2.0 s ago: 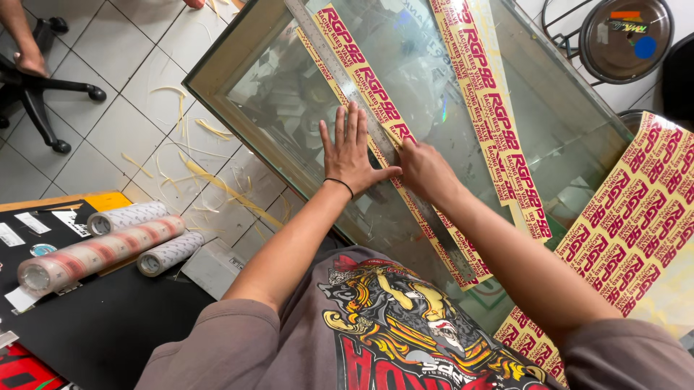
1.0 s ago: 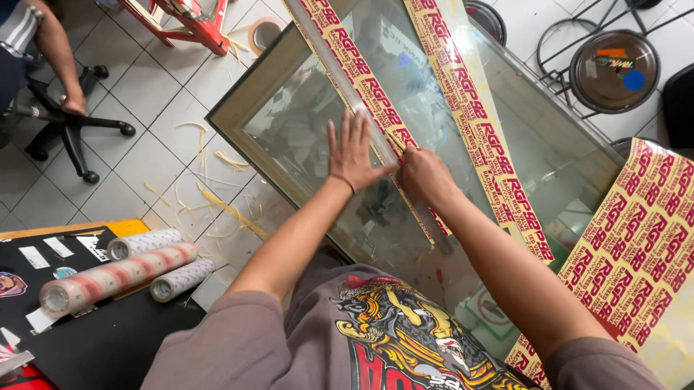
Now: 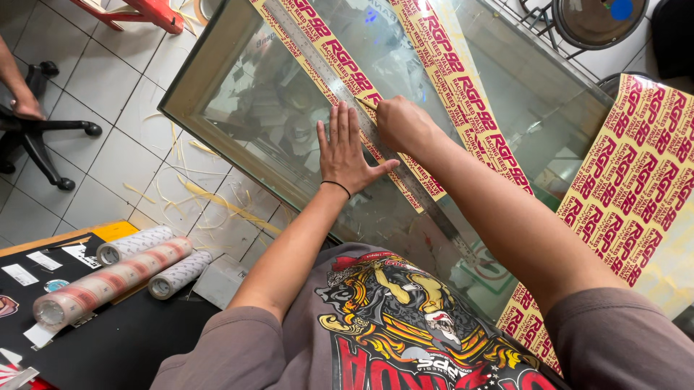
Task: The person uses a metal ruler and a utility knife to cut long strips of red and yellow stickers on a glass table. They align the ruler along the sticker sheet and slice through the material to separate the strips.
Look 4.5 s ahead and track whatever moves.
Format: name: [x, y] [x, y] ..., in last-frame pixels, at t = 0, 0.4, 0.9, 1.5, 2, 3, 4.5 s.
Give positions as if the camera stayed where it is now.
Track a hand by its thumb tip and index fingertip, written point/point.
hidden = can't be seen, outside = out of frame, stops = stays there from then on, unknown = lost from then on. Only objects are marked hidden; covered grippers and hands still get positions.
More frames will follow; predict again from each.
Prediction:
metal ruler: [373, 134] [374, 137] [375, 136] [370, 135] [370, 131] [349, 110] [412, 121]
yellow utility knife: [369, 105] [368, 105] [370, 105] [374, 119] [426, 188] [438, 225] [409, 178]
red and yellow sticker strip: [352, 76] [351, 76] [352, 74] [358, 87] [374, 106] [351, 77] [334, 83]
left hand: [399, 166]/[354, 110] [400, 168]/[354, 110] [399, 169]/[354, 111] [393, 170]/[354, 110] [400, 167]/[353, 110] [392, 177]/[349, 120] [353, 204]/[332, 168]
right hand: [383, 124]/[388, 129] [384, 125]/[387, 127] [383, 124]/[386, 129] [386, 134]/[386, 132] [435, 205]/[437, 200] [436, 247]/[449, 244] [402, 190]/[420, 176]

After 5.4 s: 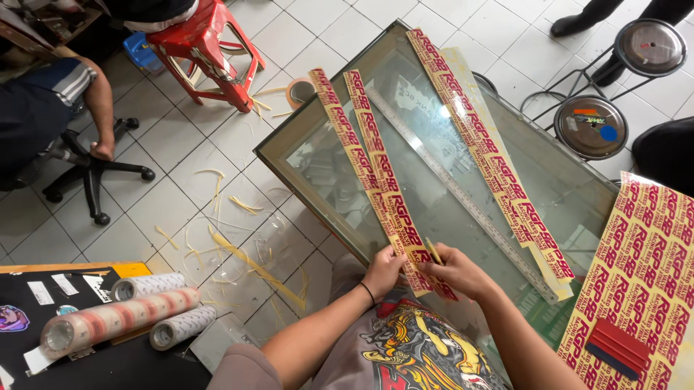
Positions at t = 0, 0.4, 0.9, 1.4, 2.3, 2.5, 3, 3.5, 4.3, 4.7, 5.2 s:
yellow utility knife: [434, 252] [446, 256] [543, 276] [578, 248] [648, 384] outside [650, 350] [619, 341] [557, 282] [522, 212] [562, 210]
red and yellow sticker strip: [385, 179] [394, 187] [455, 185] [503, 152] hidden hidden hidden hidden hidden hidden hidden
wide red and yellow sticker sheet: [634, 287] [634, 287] [634, 287] [634, 287] [634, 287] [634, 287] [678, 340] [662, 315] [467, 222] [413, 182] [384, 172]
pile of sticker strips: [490, 163] [490, 163] [490, 163] [490, 163] [490, 163] [490, 163] [490, 163] [490, 163] [504, 139] [485, 124] [513, 137]
red squeegee: [618, 350] [618, 350] [618, 350] [618, 350] outside outside outside stops
left hand: [409, 255]/[411, 252] [403, 232]/[424, 241] [405, 83]/[410, 85] [462, 85]/[434, 60] [571, 352]/[609, 341] [570, 372]/[618, 358] [629, 254]/[625, 215] [612, 220]/[613, 195] [410, 150]/[401, 121] [350, 128]/[322, 92] [377, 190]/[356, 157]
right hand: [412, 272]/[427, 277] [424, 281]/[428, 267] [524, 292]/[527, 303] [556, 250]/[575, 248] [635, 384]/outside outside [607, 338]/[674, 362] [600, 329]/[639, 338] [545, 280]/[563, 264] [508, 221]/[534, 210] [552, 217]/[578, 201]

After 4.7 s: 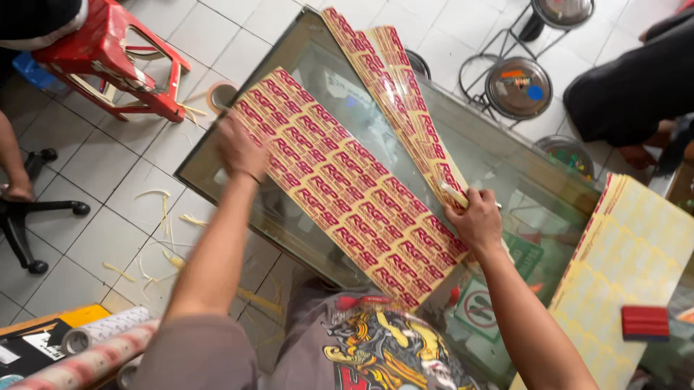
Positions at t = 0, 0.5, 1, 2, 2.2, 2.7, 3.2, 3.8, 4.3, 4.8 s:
metal ruler: [387, 174] [387, 174] [371, 163] [330, 149] [338, 159] [347, 158] [347, 167] stops
yellow utility knife: [457, 197] [493, 189] [452, 225] [404, 223] [429, 204] [436, 201] stops
wide red and yellow sticker sheet: [347, 186] [316, 183] [318, 189] [336, 198] [336, 194] stops
pile of sticker strips: [407, 117] [439, 124] stops
left hand: [272, 140]/[231, 109] [310, 202]/[284, 170] [310, 202]/[284, 170] [289, 113]/[264, 88] [296, 110]/[273, 82] [303, 112]/[274, 80] stops
right hand: [445, 209]/[468, 193] [485, 197]/[506, 177] [448, 242]/[462, 232] [397, 234]/[408, 221] [401, 223]/[435, 195] [415, 226]/[448, 194] [411, 228]/[446, 194] stops

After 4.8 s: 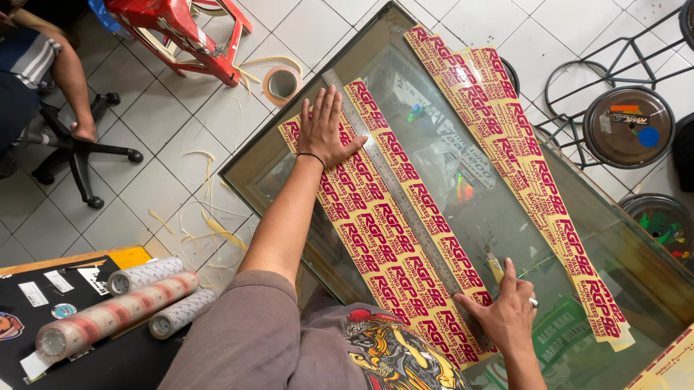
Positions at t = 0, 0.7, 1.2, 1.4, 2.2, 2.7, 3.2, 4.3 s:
metal ruler: [406, 206] [405, 207] [406, 208] [409, 210] [412, 215] [407, 206] [426, 249] [426, 244]
yellow utility knife: [494, 266] [494, 266] [471, 203] [394, 130] [369, 131] [402, 180] [402, 172] [398, 171]
left hand: [367, 137]/[338, 92] [366, 138]/[338, 92] [371, 148]/[339, 97] [372, 148]/[341, 97] [376, 145]/[342, 95] [375, 151]/[347, 103] [425, 239]/[394, 184] [425, 239]/[391, 181]
right hand: [458, 297]/[511, 259] [457, 298]/[509, 260] [461, 222]/[467, 211] [391, 148]/[390, 130] [374, 143]/[365, 126] [411, 197]/[400, 175] [412, 189]/[401, 175] [417, 183]/[401, 171]

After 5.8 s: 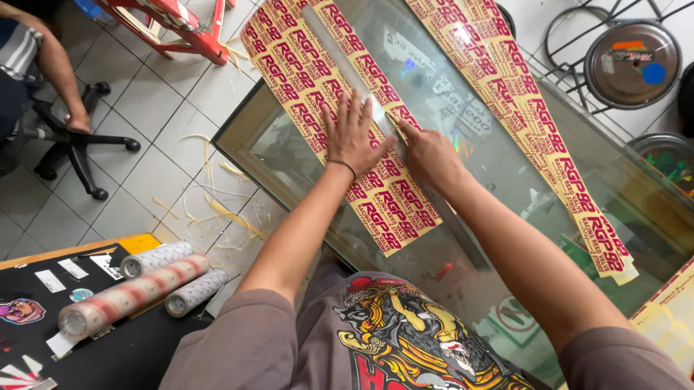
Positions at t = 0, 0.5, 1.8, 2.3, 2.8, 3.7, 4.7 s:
metal ruler: [395, 138] [407, 157] [413, 168] [411, 167] [411, 169] [392, 133] [429, 181]
yellow utility knife: [397, 127] [398, 121] [398, 124] [398, 125] [411, 148] [417, 173] [491, 264]
wide red and yellow sticker sheet: [342, 114] [351, 114] [353, 119] [350, 121] [351, 121] [337, 114] [359, 165]
left hand: [398, 136]/[370, 100] [423, 179]/[388, 125] [425, 182]/[387, 124] [426, 182]/[387, 124] [425, 181]/[387, 125] [425, 181]/[388, 125] [395, 194]/[367, 155]
right hand: [412, 143]/[395, 125] [415, 133]/[398, 127] [416, 136]/[398, 122] [416, 135]/[398, 122] [420, 161]/[410, 145] [418, 183]/[417, 159] [480, 280]/[495, 270]

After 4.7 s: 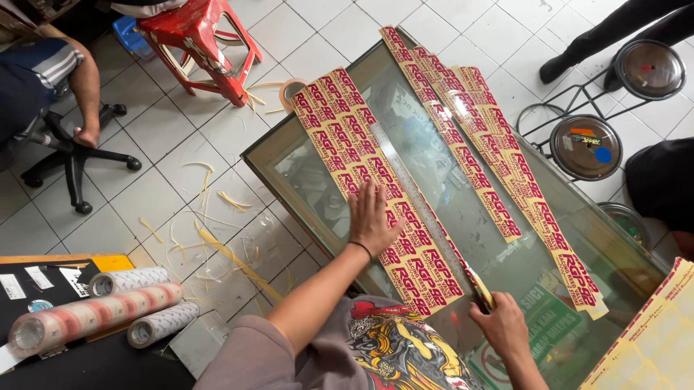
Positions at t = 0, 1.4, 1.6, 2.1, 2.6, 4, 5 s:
metal ruler: [429, 214] [400, 202] [394, 189] [399, 204] [408, 209] stops
yellow utility knife: [483, 294] [436, 259] [426, 241] [454, 230] [462, 235] stops
wide red and yellow sticker sheet: [374, 190] [392, 221] [391, 221] [394, 223] [397, 218] stops
left hand: [403, 218]/[382, 182] [414, 253]/[399, 218] [396, 230]/[390, 209] [368, 138]/[345, 106] [370, 141]/[348, 105] stops
right hand: [472, 306]/[485, 300] [433, 276]/[442, 281] [425, 251]/[430, 249] [423, 245]/[454, 223] [440, 259]/[473, 226] stops

